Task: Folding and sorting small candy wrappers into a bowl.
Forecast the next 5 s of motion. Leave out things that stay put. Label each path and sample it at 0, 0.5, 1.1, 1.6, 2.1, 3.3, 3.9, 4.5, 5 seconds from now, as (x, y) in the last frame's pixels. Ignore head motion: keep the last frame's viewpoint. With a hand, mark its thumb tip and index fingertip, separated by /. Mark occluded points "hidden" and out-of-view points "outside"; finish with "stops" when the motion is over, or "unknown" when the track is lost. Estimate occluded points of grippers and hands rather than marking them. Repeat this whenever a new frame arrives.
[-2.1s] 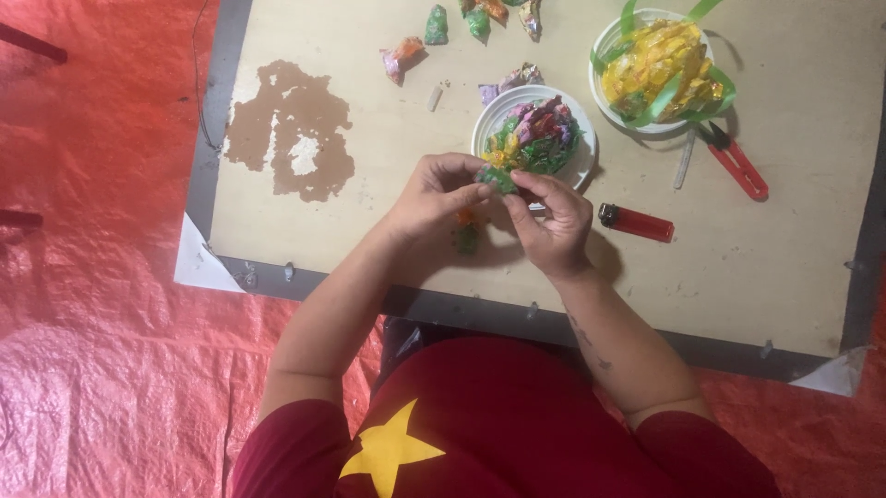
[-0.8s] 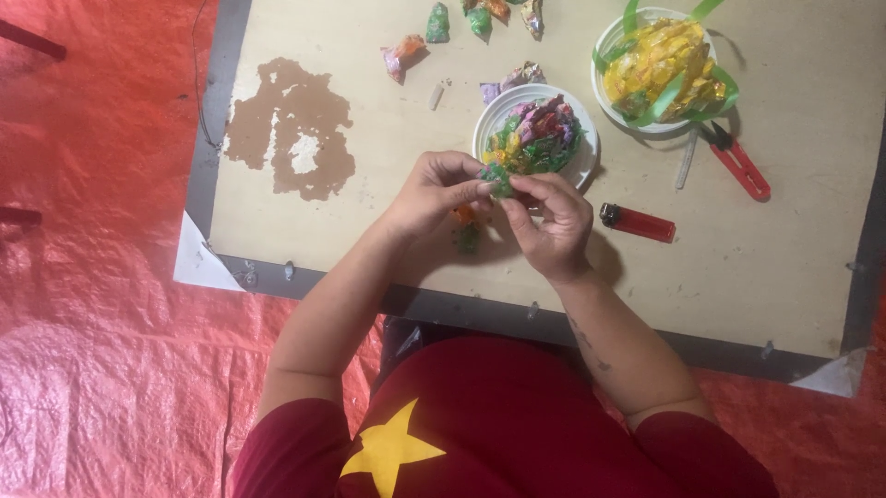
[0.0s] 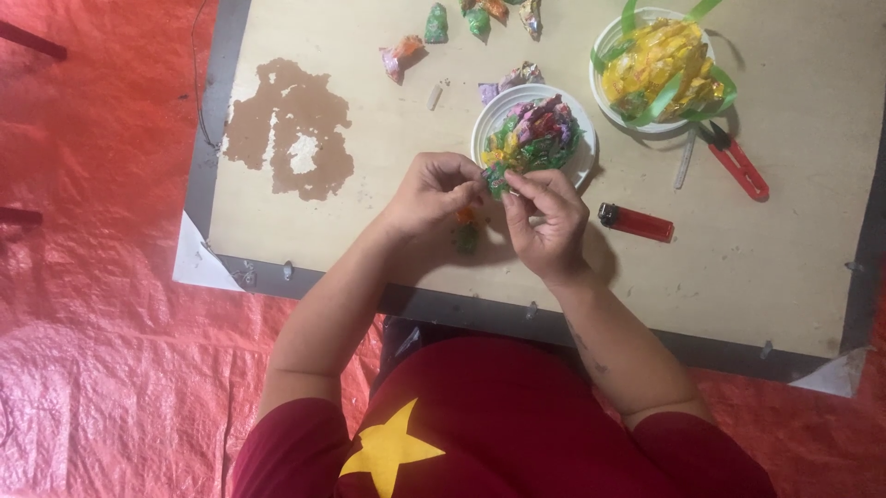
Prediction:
green candy wrapper: (496, 180) (494, 179) (502, 184) (504, 188) (508, 177) (513, 185) (508, 188) (498, 173) (501, 178)
left hand: (480, 189)/(487, 187) (483, 192)/(493, 183) (496, 188)/(503, 195) (494, 187)/(501, 195) (492, 184)/(501, 180) (496, 199)/(501, 197) (505, 207)/(511, 201) (494, 194)/(492, 193) (492, 201)/(496, 204)
right hand: (509, 192)/(506, 173) (504, 189)/(503, 179) (505, 187)/(512, 189) (502, 195)/(513, 202) (520, 183)/(518, 178) (525, 186)/(534, 161) (521, 186)/(523, 176) (512, 188)/(512, 183) (512, 199)/(507, 204)

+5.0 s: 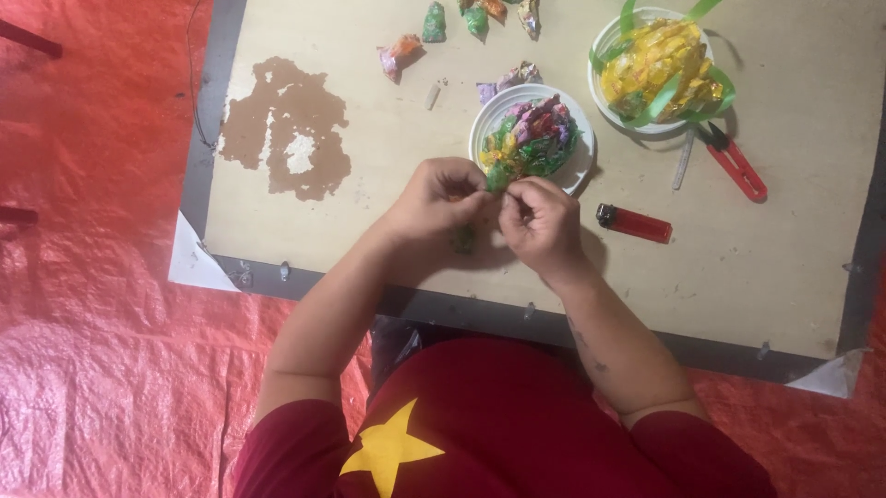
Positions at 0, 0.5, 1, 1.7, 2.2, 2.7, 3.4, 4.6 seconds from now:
green candy wrapper: (498, 177) (499, 170) (497, 175) (496, 176) (488, 179) (412, 147) (421, 202) (426, 178)
left hand: (489, 201)/(494, 204) (488, 192)/(495, 189) (487, 197)/(496, 190) (488, 202)/(495, 194) (484, 203)/(496, 198) (401, 174)/(411, 167) (406, 195)/(404, 182) (249, 334)/(253, 328)
right hand: (509, 198)/(505, 204) (513, 192)/(521, 167) (508, 188)/(503, 171) (507, 186)/(504, 180) (499, 194)/(496, 187) (500, 198)/(497, 187) (474, 215)/(476, 200) (447, 239)/(448, 213)

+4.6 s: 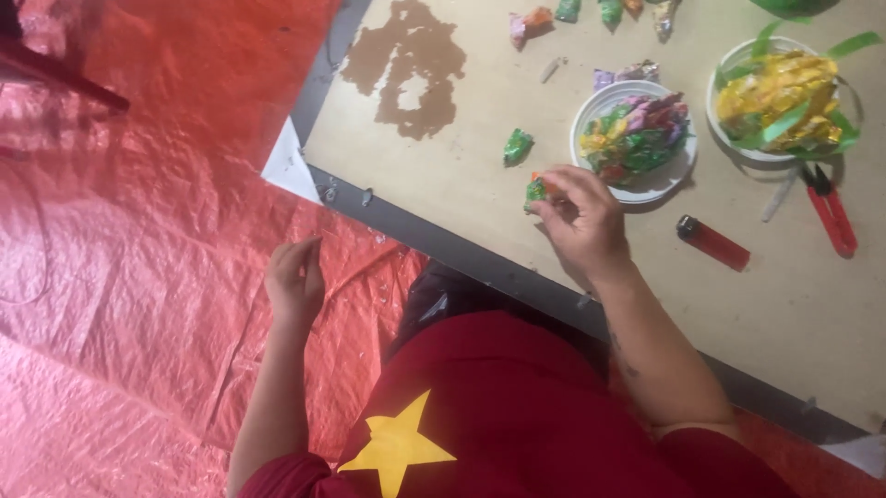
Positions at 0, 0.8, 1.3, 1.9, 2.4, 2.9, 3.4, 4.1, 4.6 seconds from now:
green candy wrapper: (568, 10) (568, 10) (568, 10) (570, 3) outside outside outside (538, 30) (527, 48)
orange candy wrapper: (539, 18) (539, 18) (539, 18) (539, 18) (539, 18) (539, 18) (539, 18) (546, 43) hidden
pink candy wrapper: (518, 29) (518, 29) (518, 29) hidden hidden (546, 13) hidden hidden (539, 21)
left hand: (316, 246)/(320, 241) (274, 222)/(269, 202) (519, 55)/(526, 44) (560, 15)/outside (553, 18)/outside (551, 25)/outside outside/(571, 2) (563, 44)/(571, 19) (654, 3)/(660, 4)
right hand: (529, 203)/(538, 178) (567, 197)/(569, 191) (604, 202)/(596, 211) (607, 203)/(598, 212) (599, 204)/(591, 206) (600, 201)/(593, 205) (600, 201)/(591, 208) (598, 197)/(598, 197) (601, 200)/(601, 197)

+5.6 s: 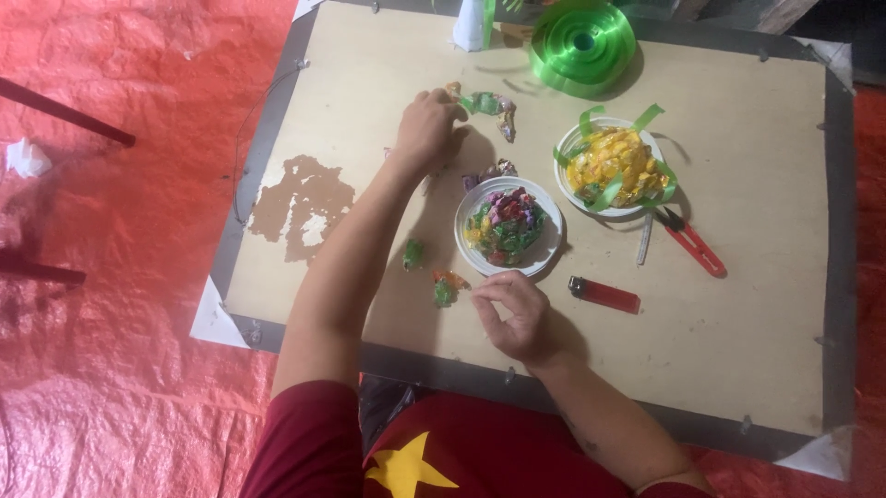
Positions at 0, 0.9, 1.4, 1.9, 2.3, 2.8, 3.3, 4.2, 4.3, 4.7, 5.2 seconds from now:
green candy wrapper: (486, 102) (471, 118) (456, 222) (498, 268) stops
left hand: (470, 130)/(465, 120) (470, 117)/(475, 105) (456, 226)/(448, 214) (490, 269)/(486, 264) (484, 273)/(493, 254) (489, 279)/(496, 262) stops
right hand: (476, 296)/(474, 293) (475, 298)/(473, 295) (478, 293)/(474, 287) (498, 280)/(504, 257) (511, 279)/(509, 254) (510, 274)/(506, 256) (511, 272)/(506, 260) (511, 272)/(505, 262) (510, 273)/(503, 262) (512, 273)/(506, 262) (502, 275)/(503, 264)

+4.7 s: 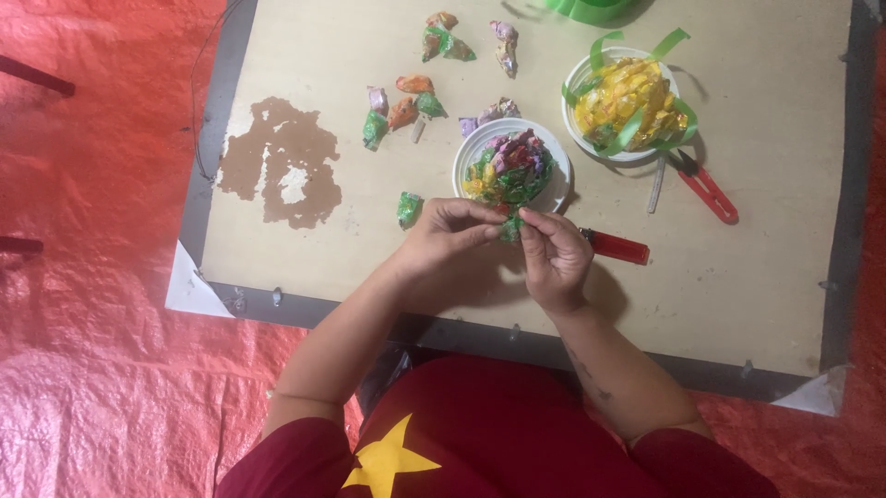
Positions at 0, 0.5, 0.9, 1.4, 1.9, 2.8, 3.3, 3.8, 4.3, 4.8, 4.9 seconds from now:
green candy wrapper: (509, 227) (507, 224) (490, 216) hidden hidden (388, 176) stops
green candy wrapper: (429, 107) (429, 107) (429, 107) (429, 107) (430, 103) (519, 212) (514, 216) (515, 218) (514, 220) (508, 217) (504, 214)
left hand: (503, 231)/(507, 219) (504, 237)/(507, 217) (483, 229)/(486, 212) (396, 146)/(398, 143) (426, 112)/(435, 105) (497, 224)/(514, 190) (502, 228)/(511, 208) (507, 236)/(512, 216) (505, 238)/(508, 221) (517, 238)/(522, 211) (505, 228)/(517, 206)
right hand: (527, 226)/(520, 214) (514, 228)/(516, 216) (513, 229)/(513, 222) (498, 242)/(495, 237) (498, 244)/(492, 239) (515, 227)/(537, 193) (511, 233)/(533, 201) (513, 235)/(521, 203) (512, 239)/(519, 212) (512, 225)/(519, 214) (515, 218)/(520, 213)

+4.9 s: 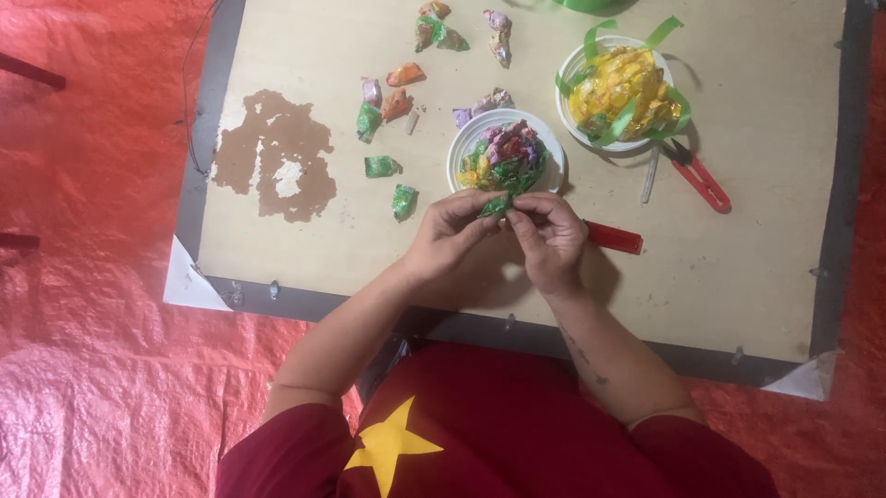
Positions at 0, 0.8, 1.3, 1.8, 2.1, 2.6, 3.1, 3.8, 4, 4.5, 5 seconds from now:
green candy wrapper: (496, 205) (496, 209) (493, 202) (498, 206) (498, 201) (498, 208) (498, 214) (502, 219) (498, 213) (504, 223) (499, 216)
left hand: (497, 219)/(509, 197) (488, 214)/(507, 194) (486, 209)/(499, 191) (483, 210)/(500, 200) (485, 209)/(496, 191) (494, 223)/(498, 199) (499, 229)/(501, 207) (499, 233)/(503, 213) (499, 228)/(503, 208) (504, 236)/(504, 220) (498, 233)/(501, 209)
right hand: (507, 209)/(512, 204) (509, 214)/(514, 202) (511, 212)/(515, 202) (513, 211)/(514, 204) (509, 213)/(510, 200) (503, 219)/(503, 203) (507, 224)/(502, 210) (519, 224)/(513, 213) (503, 229)/(507, 212) stops

